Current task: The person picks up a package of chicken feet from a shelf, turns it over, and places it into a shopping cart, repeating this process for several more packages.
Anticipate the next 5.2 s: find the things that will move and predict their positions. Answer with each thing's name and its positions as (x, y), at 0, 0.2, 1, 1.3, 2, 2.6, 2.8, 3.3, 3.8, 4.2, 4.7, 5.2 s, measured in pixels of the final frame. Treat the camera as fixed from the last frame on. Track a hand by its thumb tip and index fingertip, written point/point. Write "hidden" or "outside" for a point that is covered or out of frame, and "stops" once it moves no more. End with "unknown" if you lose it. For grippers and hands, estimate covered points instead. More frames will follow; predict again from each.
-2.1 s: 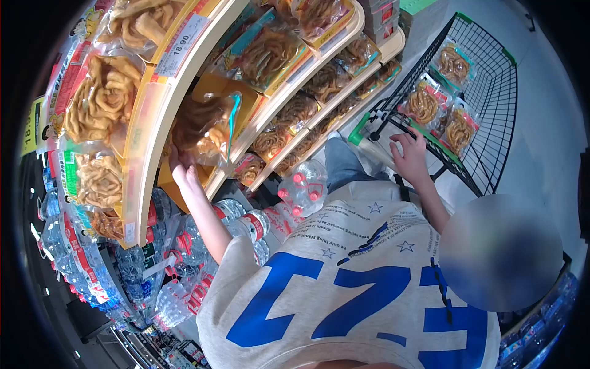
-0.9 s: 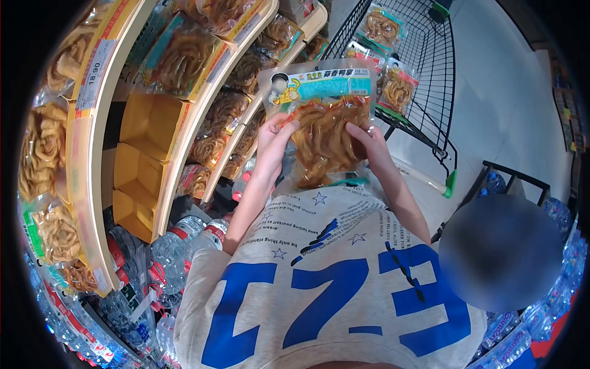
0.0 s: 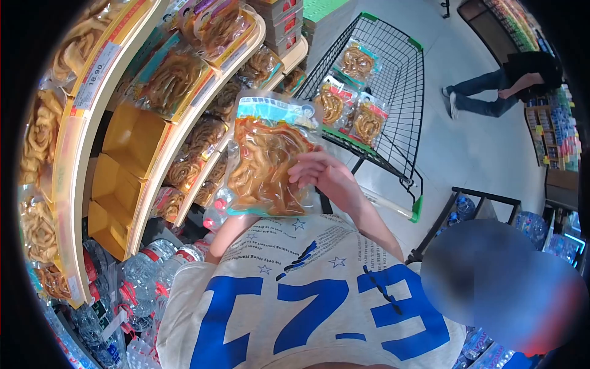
black wire shopping cart with green trim: (371, 101) (371, 101) (394, 90) (393, 88) (379, 89) (358, 108) (357, 109) (359, 85) (360, 70) (358, 93) (331, 102) (313, 101)
teal-label chicken feet package: (270, 157) (270, 150) (386, 141) (393, 142) (376, 119) (352, 84) (350, 86) (354, 80) (352, 66) stops
teal-label chicken feet package: (168, 81) (168, 81) (168, 81) (168, 81) (168, 81) (168, 81) (168, 81) (168, 81) (168, 81) (168, 81) (177, 84) (168, 115)
left hand: (270, 148)/(295, 149) (277, 140)/(296, 142) (321, 133)/(317, 119) (324, 148)/(322, 131) (316, 175)/(317, 158) (296, 200)/(302, 186) (295, 201)/(300, 185) (300, 186)/(303, 173) (287, 150)/(286, 139) (162, 119)/(142, 117) (164, 100)/(159, 101) (141, 136)/(137, 120)
right hand: (332, 167)/(297, 156) (336, 154)/(311, 142) (407, 152)/(393, 147) (414, 157)/(401, 147) (390, 118)/(384, 119) (354, 85)/(373, 90) (350, 87)/(372, 94) (357, 94)/(373, 88) (331, 122)/(329, 109) (274, 178)/(275, 147) (280, 166)/(283, 144) (283, 168)/(293, 161)

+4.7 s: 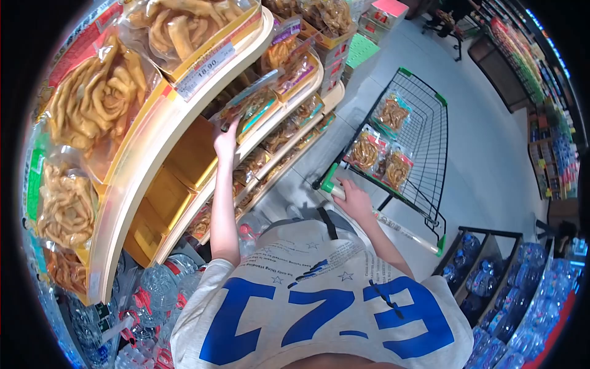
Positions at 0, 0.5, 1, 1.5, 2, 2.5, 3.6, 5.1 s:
black wire shopping cart with green trim: (401, 152) (388, 149) (392, 148) (401, 162) (407, 190) (412, 204) (394, 229) (415, 193)
teal-label chicken feet package: (249, 106) (267, 135) (277, 163) (299, 170) (295, 178) (298, 190) (311, 198) (329, 241)
left hand: (237, 118)/(227, 117) (234, 146)/(234, 129) (256, 173)/(255, 166) (276, 172)/(280, 166) (271, 179)/(277, 176) (276, 190)/(280, 190) (309, 171)/(310, 179) (342, 234)/(343, 223)
right hand: (336, 197)/(341, 179) (337, 199)/(346, 195) (359, 204)/(361, 204) (400, 236)/(399, 237) (382, 200)/(394, 195) (372, 184)/(381, 188) (356, 247)/(356, 248) (405, 232)/(412, 230)

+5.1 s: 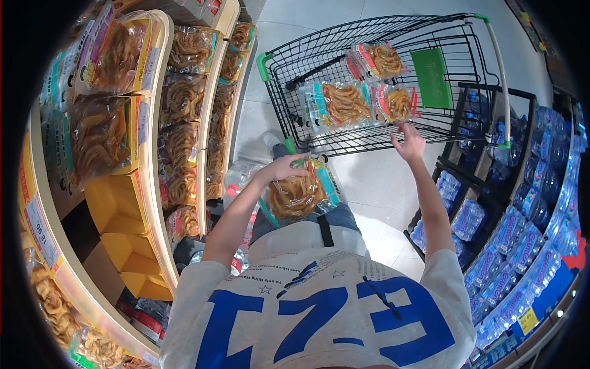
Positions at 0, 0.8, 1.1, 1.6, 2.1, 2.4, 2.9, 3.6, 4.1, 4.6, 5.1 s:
black wire shopping cart with green trim: (383, 85) (313, 40) stops
teal-label chicken feet package: (341, 103) (326, 68) (316, 62) (318, 66) (299, 64) (301, 69) (305, 64) (321, 60) stops
teal-label chicken feet package: (297, 191) (296, 173) (295, 159) (291, 156) (287, 158) (289, 151) (287, 152) (255, 155) (207, 144) (164, 178) (248, 153)
left hand: (307, 176)/(307, 155) (307, 159)/(304, 136) (305, 151)/(306, 131) (300, 147)/(300, 126) (296, 150)/(297, 129) (294, 153)/(295, 131) (292, 152)/(293, 131) (254, 151)/(251, 150) (182, 145)/(202, 135) (188, 179)/(194, 188) (203, 145)/(216, 147)
right hand: (393, 135)/(400, 128) (328, 89)/(322, 70) (321, 72)/(312, 64) (347, 76)/(336, 77) (277, 58)/(275, 50) (262, 55)/(270, 47) (280, 88)/(285, 87) (281, 88)/(279, 85) (240, 120)/(222, 129) (247, 116)/(231, 127) (290, 101)/(285, 105)

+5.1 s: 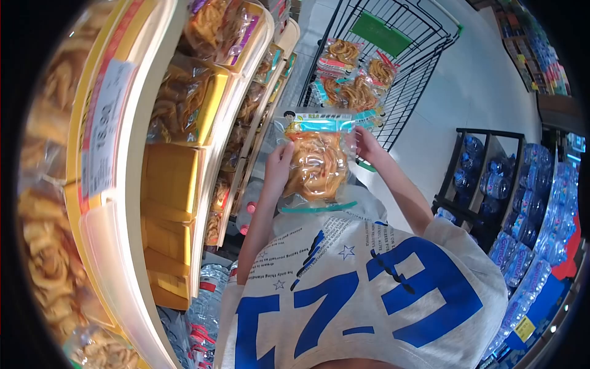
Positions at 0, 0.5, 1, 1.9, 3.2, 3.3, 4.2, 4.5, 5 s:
teal-label chicken feet package: (318, 161) (323, 149) (322, 136) (315, 135) (313, 126) (313, 119) (322, 116) (318, 124) (320, 123)
left hand: (290, 144)/(295, 149) (311, 114)/(308, 123) (320, 102)/(316, 110) (313, 109)/(308, 114) (314, 106)/(313, 104) (313, 103)/(314, 100) (327, 108)/(324, 97) (340, 114)/(336, 115) (340, 112)/(339, 110)
right hand: (354, 126)/(348, 128) (326, 92)/(325, 89) (318, 85)/(317, 81) (319, 107)/(322, 103) (328, 104)/(335, 108) (329, 103)/(335, 107) (332, 101)/(335, 102) (346, 98)/(343, 90) (361, 107)/(354, 90)

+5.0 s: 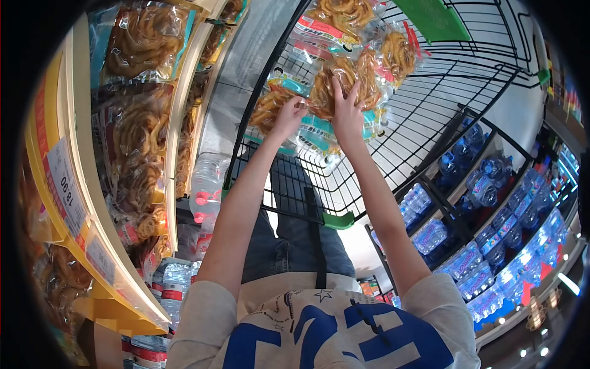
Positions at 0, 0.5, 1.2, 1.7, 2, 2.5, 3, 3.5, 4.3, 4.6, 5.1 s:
teal-label chicken feet package: (343, 90) (347, 104) (350, 108) (346, 107) (348, 119) stops
teal-label chicken feet package: (63, 286) (63, 286) (63, 286) (63, 286) (63, 286) (63, 286) (88, 304) (95, 311) (195, 336) (229, 330) (246, 255)
left hand: (307, 111)/(305, 104) (307, 117)/(311, 110) (306, 111)/(303, 101) (297, 109)/(297, 104) (261, 191)/(266, 194) (185, 304)/(190, 299) (190, 302)/(197, 296) (173, 313)/(178, 307) (201, 325)/(174, 328) (207, 326)/(192, 331) (245, 274)/(245, 269)
right hand: (343, 109)/(337, 80) (329, 115)/(350, 93) (346, 141)/(352, 117) (347, 123)/(347, 114) (287, 157)/(298, 167) (98, 333)/(84, 337) (72, 317)/(54, 304) (74, 319)/(77, 321) (206, 353)/(208, 347) (230, 351)/(225, 338) (243, 188)/(237, 186)

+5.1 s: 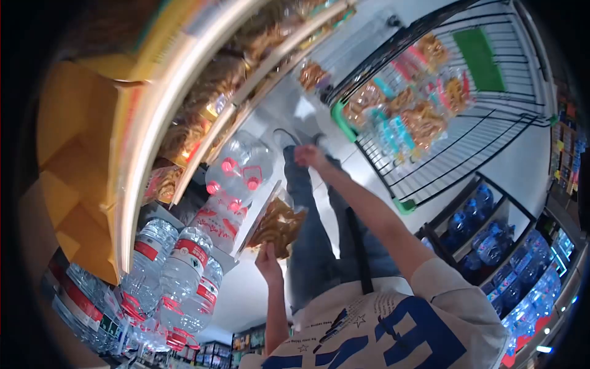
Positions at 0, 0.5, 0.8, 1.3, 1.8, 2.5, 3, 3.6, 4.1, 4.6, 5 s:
teal-label chicken feet package: (277, 224) (274, 190) (268, 176) (265, 170) (273, 181) (232, 201) (192, 223) (183, 213) (177, 213) (172, 203) (177, 200)
purple-label chicken feet package: (314, 77) (314, 77) (314, 77) (312, 76) (297, 101) (297, 187) hidden hidden hidden hidden hidden
left hand: (270, 243)/(271, 239) (271, 199)/(275, 199) (264, 182)/(268, 182) (262, 175)/(265, 175) (270, 190)/(273, 191) (222, 219)/(226, 213) (186, 259)/(195, 252) (182, 262)/(189, 251) (177, 262)/(190, 253) (172, 253)/(181, 237) (173, 250)/(173, 231)
right hand: (301, 153)/(296, 148) (305, 112)/(304, 110) (305, 93)/(308, 88) (311, 88)/(315, 87) (300, 101)/(299, 103) (466, 275)/(461, 272) unknown

